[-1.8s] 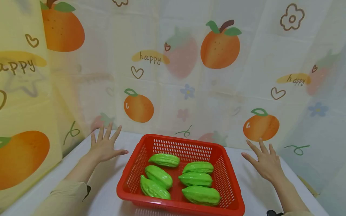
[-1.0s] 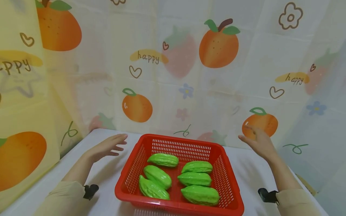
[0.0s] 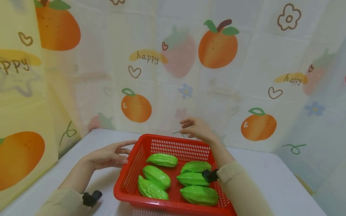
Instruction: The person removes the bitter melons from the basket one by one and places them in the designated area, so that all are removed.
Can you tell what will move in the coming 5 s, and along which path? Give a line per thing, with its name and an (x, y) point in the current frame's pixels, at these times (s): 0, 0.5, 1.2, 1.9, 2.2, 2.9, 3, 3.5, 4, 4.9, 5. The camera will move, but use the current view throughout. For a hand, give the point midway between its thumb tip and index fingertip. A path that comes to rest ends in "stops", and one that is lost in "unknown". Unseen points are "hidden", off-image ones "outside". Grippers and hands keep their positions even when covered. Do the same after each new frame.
green bitter melon: (163, 160) (163, 160) (163, 160) (163, 160) (162, 161) (167, 157) (167, 157) (174, 147) (183, 141) (206, 135) (210, 136)
right hand: (176, 127) (165, 140) (162, 153) (164, 158) (163, 159) (167, 155) (168, 154) (174, 145) (183, 138) (205, 133) (208, 133)

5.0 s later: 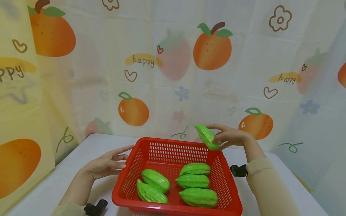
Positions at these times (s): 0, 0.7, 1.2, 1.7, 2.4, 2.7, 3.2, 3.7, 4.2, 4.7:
green bitter melon: (207, 137) (226, 141) (231, 149) (232, 157) (235, 161) stops
right hand: (206, 134) (224, 139) (229, 147) (232, 155) (234, 158) (235, 159) (236, 158) (238, 157) (240, 148) (228, 134)

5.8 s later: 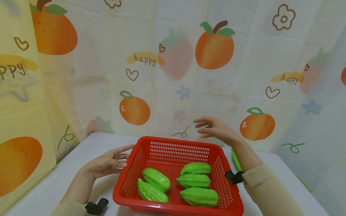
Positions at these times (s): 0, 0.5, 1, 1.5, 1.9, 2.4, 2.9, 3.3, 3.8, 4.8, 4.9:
green bitter melon: (156, 179) (156, 179) (156, 179) (156, 179) (156, 179) (156, 179) (157, 180) (157, 180) (162, 167) (201, 137) (204, 136)
right hand: (192, 127) (173, 136) (159, 147) (152, 161) (152, 168) (153, 173) (153, 175) (153, 175) (159, 161) (199, 132) (202, 131)

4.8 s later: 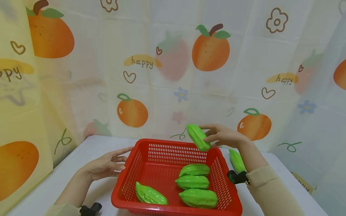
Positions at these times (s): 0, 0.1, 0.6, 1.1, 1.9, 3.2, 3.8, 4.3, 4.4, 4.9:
green bitter melon: (198, 138) (202, 137) (216, 137) (230, 140) (248, 150) (252, 162) stops
right hand: (197, 133) (200, 132) (215, 133) (229, 137) (246, 147) (251, 160) (251, 159) (253, 158) (255, 156) (254, 144)

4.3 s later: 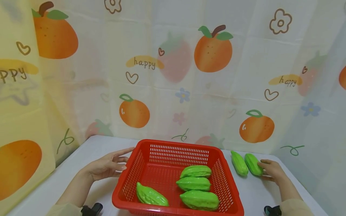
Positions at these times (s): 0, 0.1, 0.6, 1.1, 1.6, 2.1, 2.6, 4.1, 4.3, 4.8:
right hand: (256, 161) (257, 159) (257, 146) (248, 131) (227, 122) (205, 122) (179, 130) (144, 187) (145, 190) (145, 193)

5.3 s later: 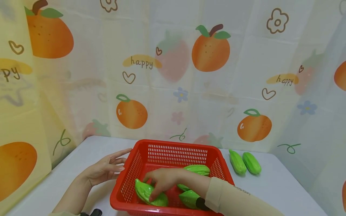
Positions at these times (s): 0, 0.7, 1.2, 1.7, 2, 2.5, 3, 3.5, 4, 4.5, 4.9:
green bitter melon: (151, 194) (159, 182) (170, 168) (184, 152) (191, 146) (205, 140) (220, 138) (236, 144) (250, 145) (263, 149) (268, 155)
right hand: (144, 191) (152, 178) (162, 163) (176, 148) (184, 141) (200, 135) (216, 135) (233, 139) (248, 141) (263, 147) (268, 153)

